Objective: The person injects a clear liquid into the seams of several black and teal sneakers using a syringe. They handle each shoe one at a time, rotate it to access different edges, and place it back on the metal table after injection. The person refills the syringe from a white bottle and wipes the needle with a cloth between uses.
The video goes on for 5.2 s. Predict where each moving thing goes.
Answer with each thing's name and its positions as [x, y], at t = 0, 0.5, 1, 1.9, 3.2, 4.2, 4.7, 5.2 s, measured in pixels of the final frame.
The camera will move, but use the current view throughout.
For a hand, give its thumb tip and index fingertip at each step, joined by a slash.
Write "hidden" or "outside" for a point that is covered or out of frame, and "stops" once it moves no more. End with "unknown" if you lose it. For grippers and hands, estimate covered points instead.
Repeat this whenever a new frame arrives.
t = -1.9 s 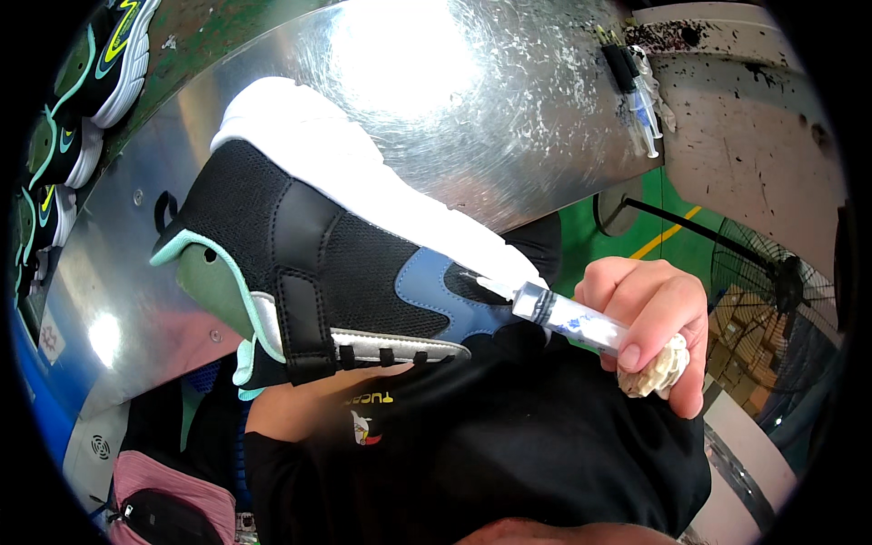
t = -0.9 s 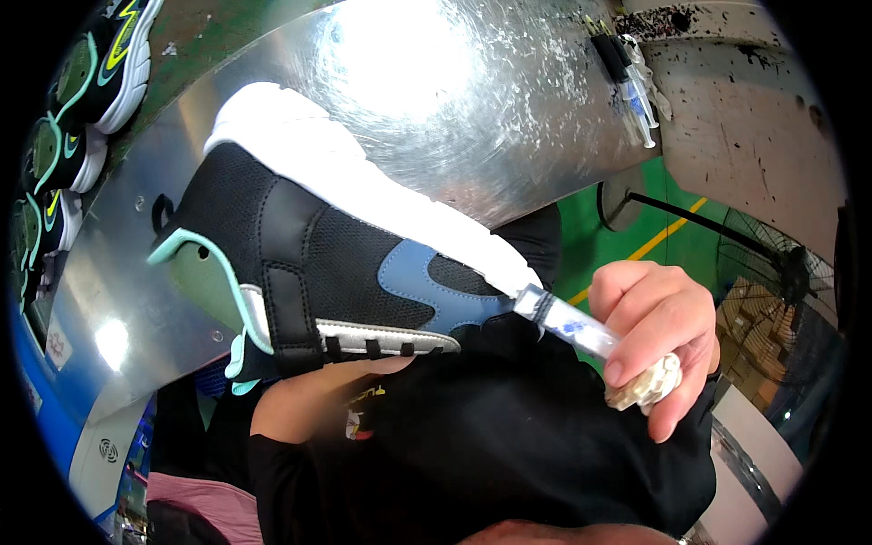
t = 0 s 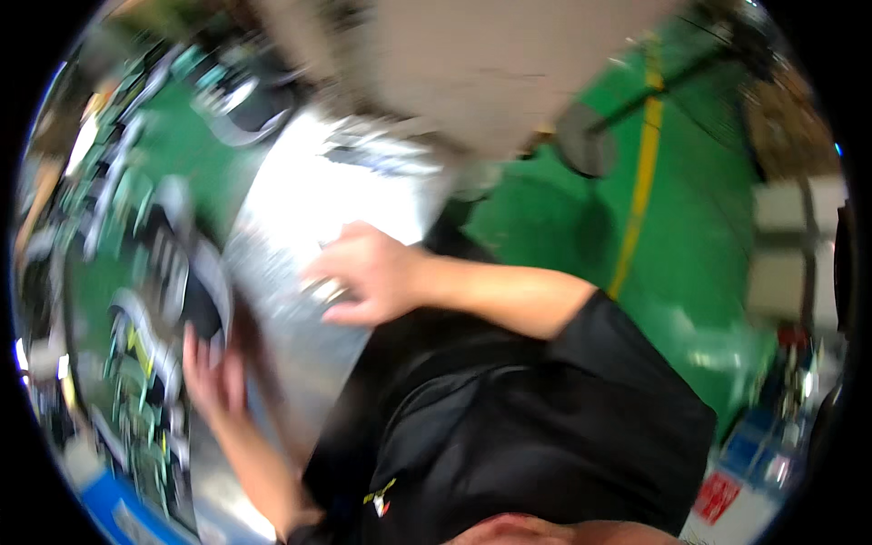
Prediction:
clear syringe with cloth wad on plunger: [327, 283] [360, 271] [353, 260] [409, 276] [193, 498] [226, 443] [253, 425] [287, 417]
black and teal sneaker: [184, 272] [203, 167] stops
black and teal sneaker: [143, 347] [143, 347] [148, 361] [251, 375] [234, 469] [221, 457] [222, 444] [247, 425]
left hand: [195, 349]/[209, 323] [185, 404]/[165, 407] [171, 389]/[137, 376] [179, 340]/[189, 330] [241, 482]/[180, 432] [201, 461]/[184, 399] [190, 455]/[176, 405] [184, 437]/[179, 402]
right hand: [336, 317]/[313, 278] [383, 310]/[353, 273] [380, 303]/[352, 270] [450, 311]/[416, 257] outside/[190, 533] [277, 515]/[242, 461] [310, 485]/[274, 443] [348, 465]/[311, 432]

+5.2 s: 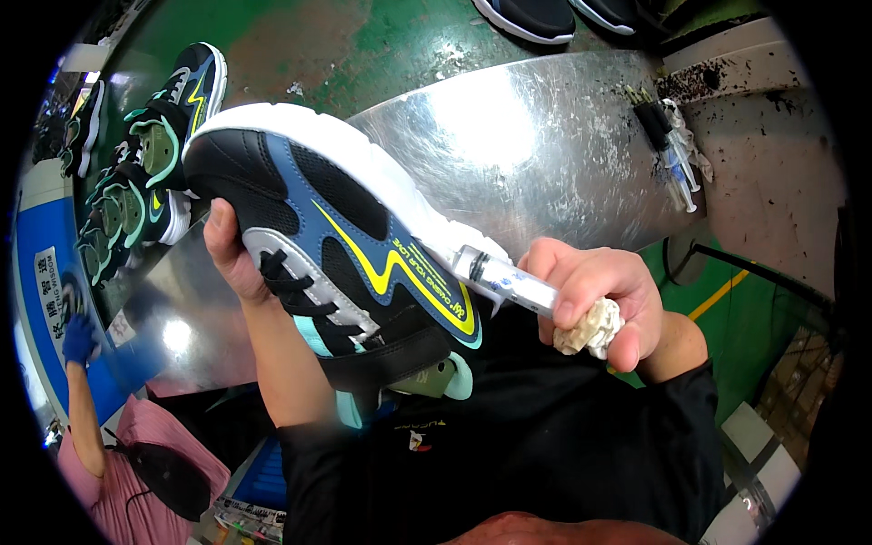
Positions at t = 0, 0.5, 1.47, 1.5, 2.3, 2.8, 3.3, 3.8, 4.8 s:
clear syringe with cloth wad on plunger: [520, 287] [544, 321] [512, 310] [508, 309] [490, 324] [472, 352] [481, 386] [529, 430] [594, 411]
black and teal sneaker: [341, 252] [339, 249] [318, 281] [317, 281] [365, 301] [364, 305] [370, 319] [383, 328] [459, 307]
left hand: [204, 212]/[235, 163] [197, 190]/[236, 156] [221, 319]/[229, 279] [220, 323]/[228, 283] [360, 420]/[355, 373] [376, 429]/[384, 373] [406, 426]/[432, 362] [415, 428]/[449, 367] [519, 338]/[541, 296]
right hand: [634, 384]/[551, 324] [619, 406]/[571, 358] [550, 394]/[530, 347] [545, 392]/[527, 347] [520, 413]/[501, 365] [510, 438]/[492, 398] [522, 462]/[499, 424] [564, 509]/[542, 471] [570, 463]/[584, 448]

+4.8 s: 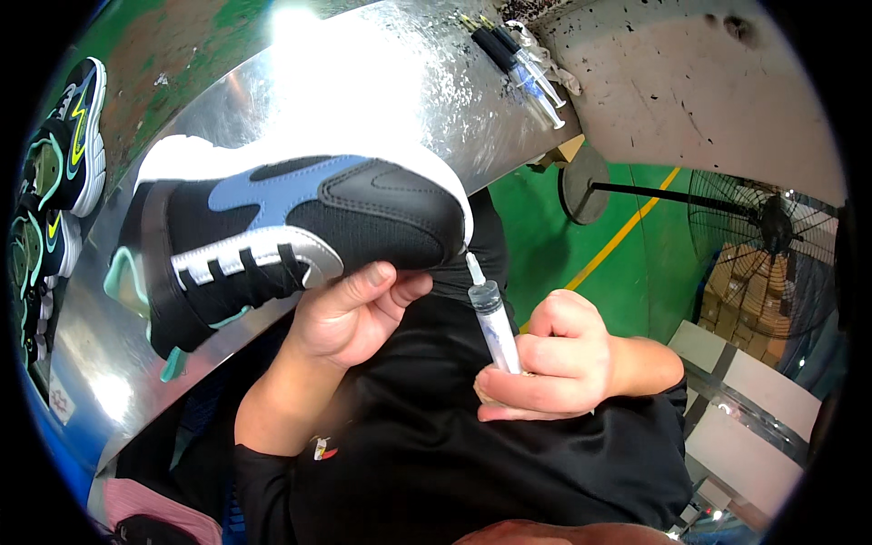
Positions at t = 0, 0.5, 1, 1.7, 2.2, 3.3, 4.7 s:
clear syringe with cloth wad on plunger: [496, 331] [479, 324] [516, 319] [414, 125] [415, 123] [473, 171] hidden
black and teal sneaker: [293, 232] [273, 215] [248, 247] outside stops
black and teal sneaker: [68, 140] [68, 140] [68, 140] [68, 140] [74, 144] [187, 209] [165, 320]
left hand: [383, 268]/[398, 219] [356, 252]/[410, 218] [342, 319]/[365, 249] [245, 42]/[271, 30] [88, 160]/[50, 161] [112, 136]/[124, 135] [125, 360]/[66, 246]
right hand: [491, 399]/[498, 375] [476, 371]/[478, 360] [489, 363]/[500, 358] [410, 200]/[404, 140] [412, 195]/[406, 137] [482, 220]/[469, 167] unknown

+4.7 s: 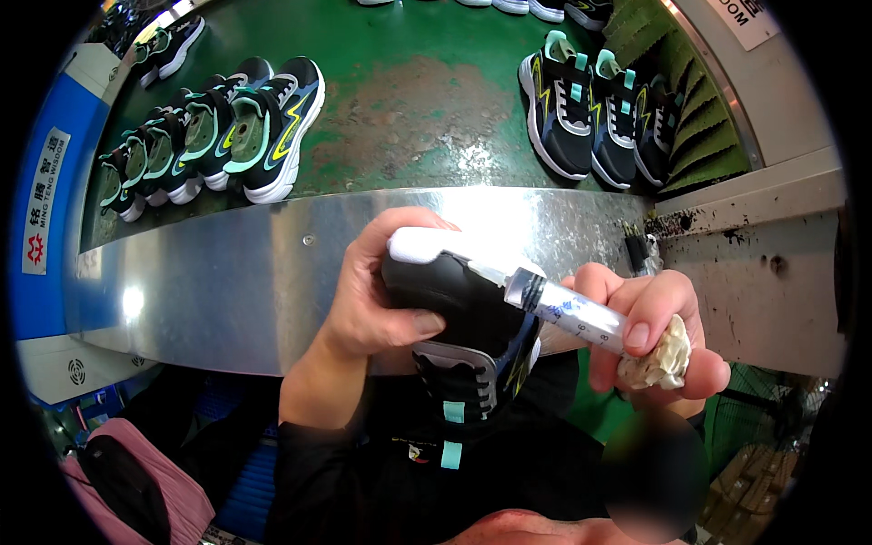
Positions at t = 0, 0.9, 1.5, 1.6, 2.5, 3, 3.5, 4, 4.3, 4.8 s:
clear syringe with cloth wad on plunger: [579, 316] [573, 316] [558, 348] [556, 359] [540, 372] [515, 371] [512, 378] [521, 420] [554, 457] [610, 456]
black and teal sneaker: [466, 324] [451, 300] [421, 299] [408, 296] [360, 318] [382, 339] [391, 343] [417, 348] [435, 355] [487, 358]
left hand: [437, 330]/[443, 228] [361, 256]/[402, 199] [313, 218]/[355, 191] [309, 209]/[345, 186] [265, 258]/[298, 248] [304, 408]/[302, 362] [377, 453]/[383, 410] [414, 459]/[450, 403] [461, 448]/[485, 399] [526, 407]/[542, 373]
right hand: [745, 390]/[637, 344] [652, 390]/[589, 346] [617, 404]/[571, 374] [612, 415]/[570, 384] [569, 429]/[554, 397] [527, 429]/[525, 398] [531, 450]/[518, 409] [550, 484]/[532, 449] [584, 522]/[570, 487] [609, 522]/[610, 489]

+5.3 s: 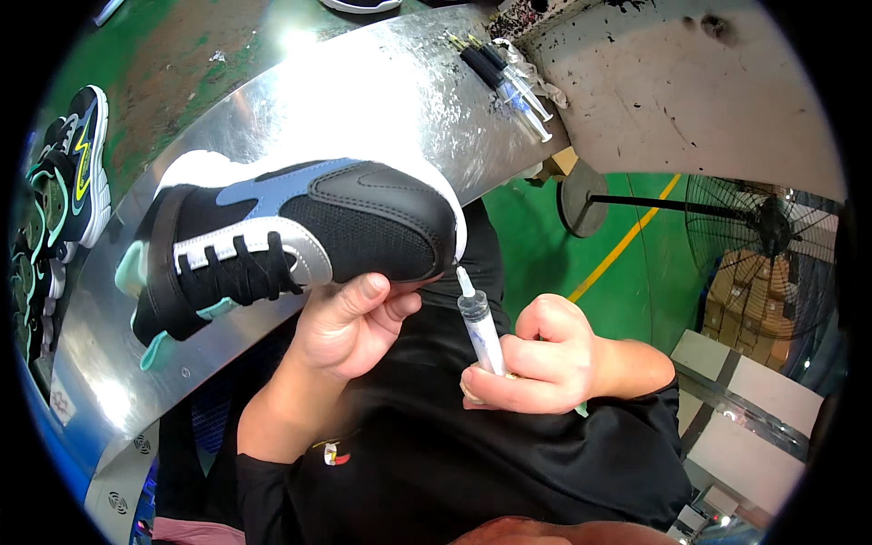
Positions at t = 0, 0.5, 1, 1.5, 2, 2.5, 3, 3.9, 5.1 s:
clear syringe with cloth wad on plunger: [484, 337] [518, 296] [426, 134] [414, 132] [417, 136] [421, 138] [474, 164] [100, 342] [177, 276]
black and teal sneaker: [293, 238] [268, 272] [193, 320] [214, 20] outside stops
black and teal sneaker: [74, 170] [74, 170] [74, 170] [74, 170] [81, 159] [118, 210] [185, 222] [166, 310] [161, 311]
left hand: [374, 279]/[392, 233] [342, 356]/[360, 287] [227, 437]/[248, 380] [169, 100]/[211, 85] [96, 214]/[63, 204] [126, 289]/[69, 251] [105, 172]/[120, 184] [124, 331]/[94, 208] [95, 317]/[108, 202]
right hand: [481, 376]/[483, 372] [486, 372]/[497, 344] [422, 206]/[416, 156] [412, 201]/[405, 151] [413, 202]/[409, 152] [417, 201]/[414, 150] [503, 209]/[470, 155] unknown

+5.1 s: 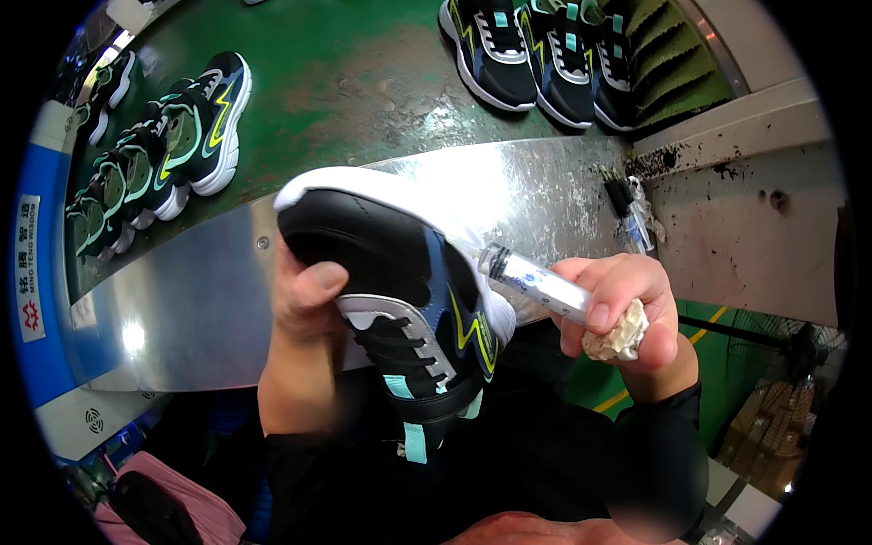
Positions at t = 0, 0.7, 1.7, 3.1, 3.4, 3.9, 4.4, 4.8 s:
clear syringe with cloth wad on plunger: [552, 292] [529, 296] [535, 352] [495, 350] [489, 363] [501, 400] [574, 441] [606, 426]
black and teal sneaker: [398, 300] [401, 272] [355, 291] [365, 337] [372, 337] [395, 335] [462, 351] [513, 341]
left hand: [340, 276]/[374, 189] [281, 228]/[334, 176] [245, 188]/[300, 167] [346, 448]/[346, 404] [373, 453]/[376, 403] [403, 449]/[430, 395] [467, 423]/[488, 381] [514, 379]/[531, 344]
right hand: [678, 378]/[580, 327] [607, 369]/[551, 331] [592, 404]/[554, 375] [517, 416]/[505, 382] [514, 428]/[503, 398] [534, 461]/[517, 432] [598, 501]/[585, 473] [602, 496]/[603, 462]

